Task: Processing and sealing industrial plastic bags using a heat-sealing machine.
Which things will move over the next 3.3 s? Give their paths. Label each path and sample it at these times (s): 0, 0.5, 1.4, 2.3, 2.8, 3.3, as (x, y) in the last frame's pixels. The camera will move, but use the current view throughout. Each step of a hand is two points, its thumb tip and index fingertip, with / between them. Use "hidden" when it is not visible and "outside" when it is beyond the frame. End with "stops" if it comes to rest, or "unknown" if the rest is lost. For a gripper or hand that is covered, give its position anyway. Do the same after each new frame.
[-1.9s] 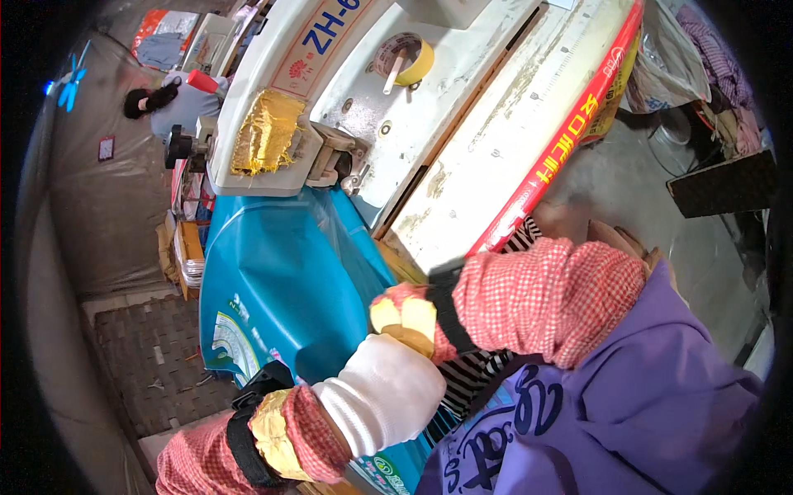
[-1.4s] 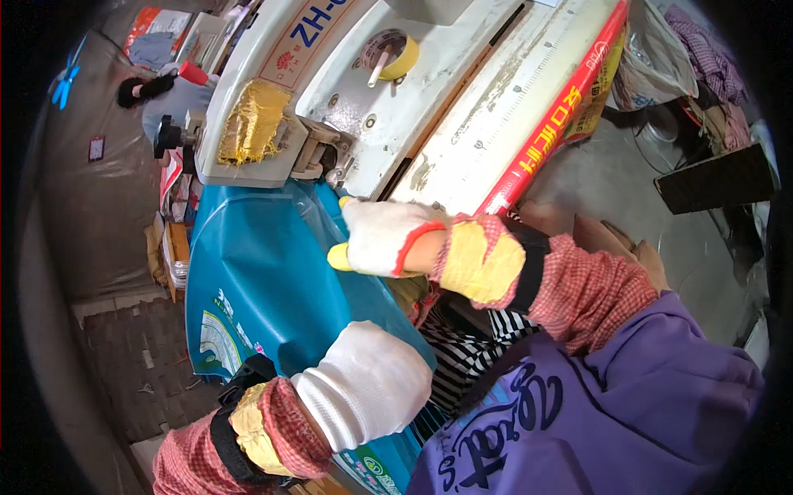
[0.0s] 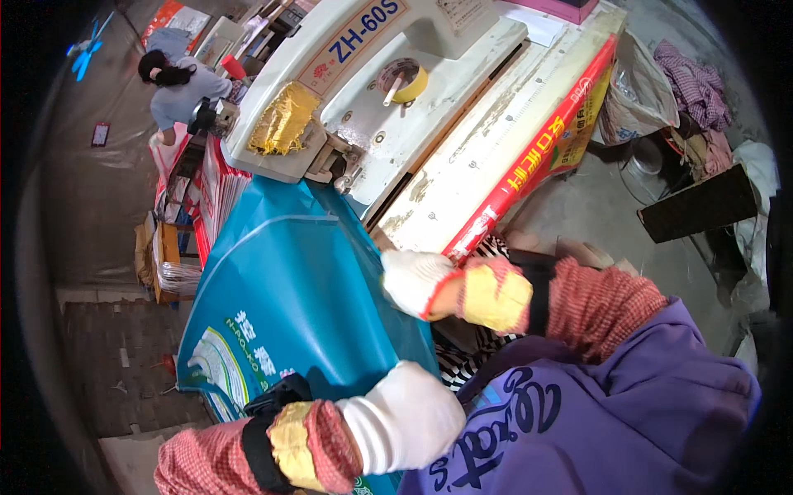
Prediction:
left hand: (444, 433)/(422, 431) (308, 292)/(312, 278) (370, 257)/(370, 249) (359, 230)/(330, 216) (322, 258)/(320, 247) (434, 381)/(438, 350)
right hand: (395, 287)/(400, 278) (420, 302)/(428, 292) (395, 261)/(407, 254) (385, 240)/(397, 232) (373, 229)/(382, 216) (379, 244)/(389, 223)

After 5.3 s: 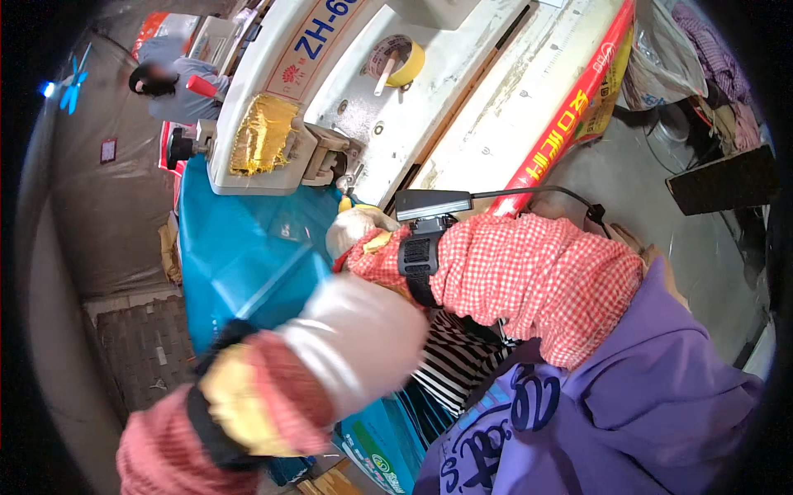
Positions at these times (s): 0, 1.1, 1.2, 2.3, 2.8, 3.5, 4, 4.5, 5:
teal printed woven bag with clear liner: (254, 266) (270, 280) (262, 279) (168, 383) (170, 393) (295, 378) (285, 405) (309, 404) (301, 438)
left hand: (409, 362)/(374, 352) (416, 400)/(414, 399) (434, 333)/(428, 331) (266, 373)/(226, 363) (182, 321)/(179, 312) (322, 430)/(319, 425) (321, 442)/(328, 435) (331, 466)/(333, 463) (393, 481)/(404, 479)
right hand: (379, 222)/(385, 215) (399, 219)/(401, 208) (392, 222)/(395, 205) (284, 307)/(280, 282) (320, 224)/(310, 136) (461, 412)/(442, 411) (265, 284)/(253, 272) (317, 330)/(328, 320) (366, 320)/(349, 317)

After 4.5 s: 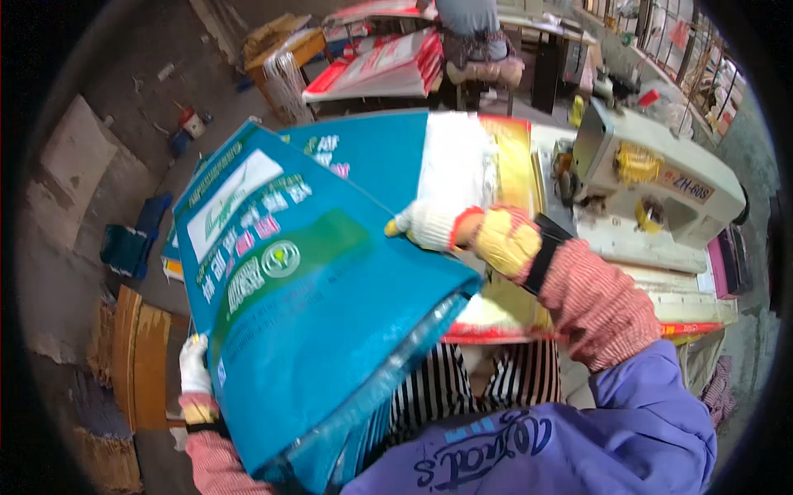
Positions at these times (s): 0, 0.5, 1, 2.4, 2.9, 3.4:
teal printed woven bag with clear liner: (297, 278) (286, 311) (286, 319) (237, 420) (275, 387) (284, 393)
teal printed woven bag with clear liner: (359, 148) (359, 148) (359, 148) (359, 148) (359, 148) (326, 217)
left hand: (204, 344)/(206, 342) (271, 427)/(281, 434) (272, 439)/(274, 446) (282, 490)/(287, 487) (307, 461)/(316, 470) (351, 322)/(343, 315)
right hand: (386, 234)/(397, 239) (461, 281)/(443, 262) (476, 357)/(462, 347) (373, 344)/(361, 328) (385, 312)/(385, 300) (424, 377)/(427, 362)

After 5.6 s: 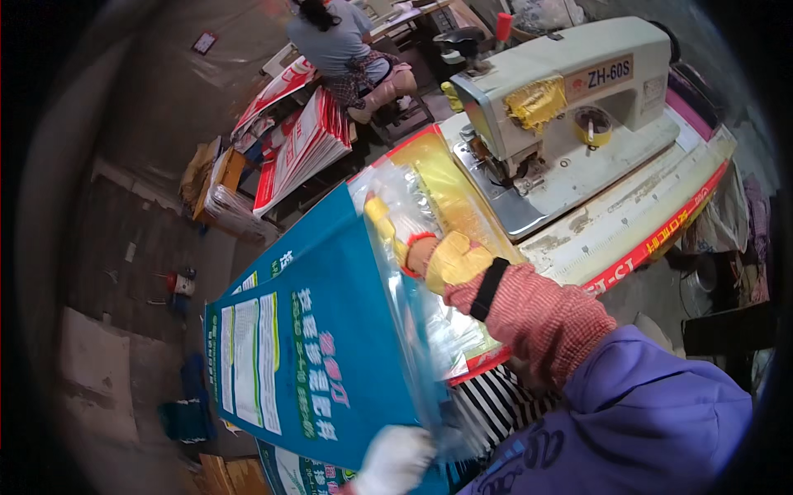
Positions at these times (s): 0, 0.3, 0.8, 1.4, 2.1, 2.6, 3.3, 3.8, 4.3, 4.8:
teal printed woven bag with clear liner: (322, 346) (325, 371) (330, 391) (335, 338) (364, 342) (441, 340) (451, 342) (394, 282) (372, 236) (370, 267)
left hand: (415, 456)/(413, 443) (432, 423)/(428, 420) (348, 280)/(353, 271) (315, 108)/(308, 106) (359, 117)/(350, 118) (444, 180)/(443, 172) (453, 206)/(459, 201) (394, 118)/(390, 102) (566, 281)/(565, 239) (566, 223)/(547, 250)
right hand: (357, 223)/(357, 229) (343, 291)/(350, 280) (365, 373)/(363, 341) (438, 392)/(445, 391) (493, 323)/(490, 302) (575, 328)/(558, 307) (601, 345)/(593, 335) (490, 229)/(497, 232) (556, 188)/(561, 179) (542, 219)/(541, 211)

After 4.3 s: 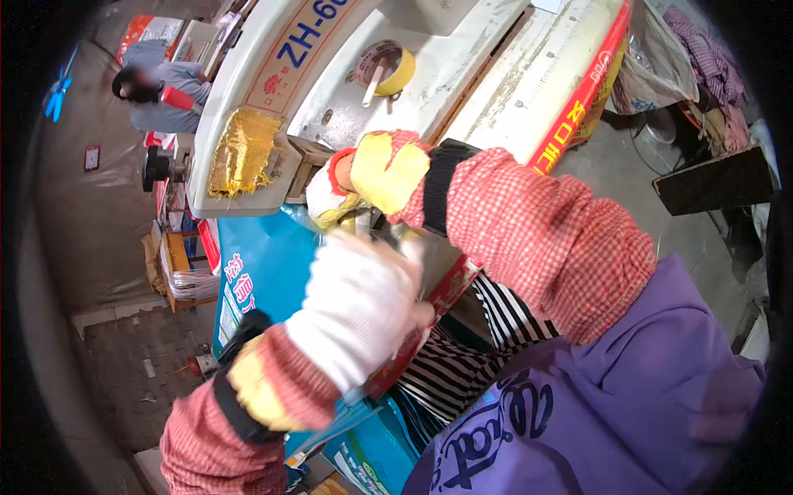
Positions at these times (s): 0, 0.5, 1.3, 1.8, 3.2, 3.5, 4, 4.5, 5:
teal printed woven bag with clear liner: (273, 278) (287, 323) (289, 319) (298, 320) (251, 303) (256, 297) (272, 285) (268, 324) (240, 287)
left hand: (409, 300)/(392, 249) (335, 285)/(338, 312) (453, 433)/(425, 433) (446, 432)/(435, 432) (364, 422)/(339, 410) (444, 404)/(410, 408) (487, 387)/(480, 374) (395, 424)/(389, 424) (367, 265)/(364, 266)
right hand: (397, 153)/(401, 137) (384, 210)/(381, 199) (368, 323)/(370, 312) (366, 256)/(363, 236) (342, 268)/(339, 260) (373, 224)/(373, 218) (354, 202)/(358, 209) (382, 258)/(387, 248) (348, 223)/(339, 202)

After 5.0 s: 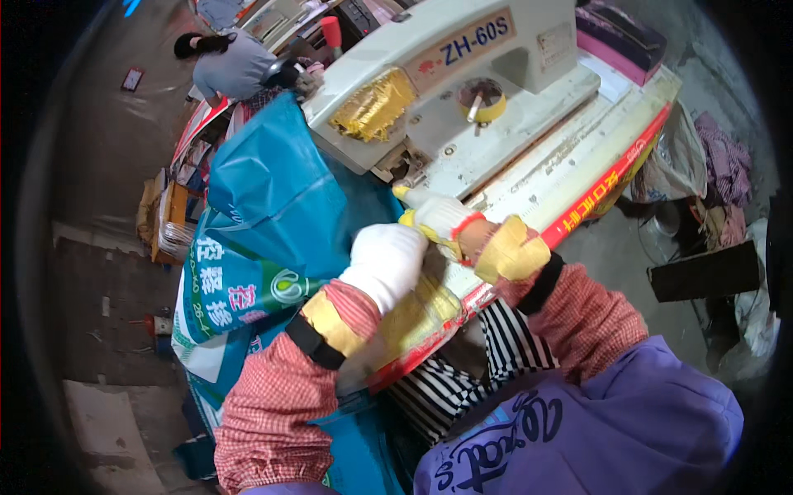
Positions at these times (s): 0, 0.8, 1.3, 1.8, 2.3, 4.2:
teal printed woven bag with clear liner: (273, 241) (214, 284) (223, 279) (181, 339) (292, 367) (289, 401)
left hand: (410, 259)/(406, 259) (146, 384)/(120, 370) (223, 354)/(217, 343) (181, 410)/(159, 399) (260, 445)/(256, 437) outside/(361, 494)
right hand: (401, 217)/(393, 198) (324, 264)/(316, 259) (353, 221)/(356, 219) (359, 223)/(351, 206) (406, 458)/(397, 461) (393, 393)/(377, 389)

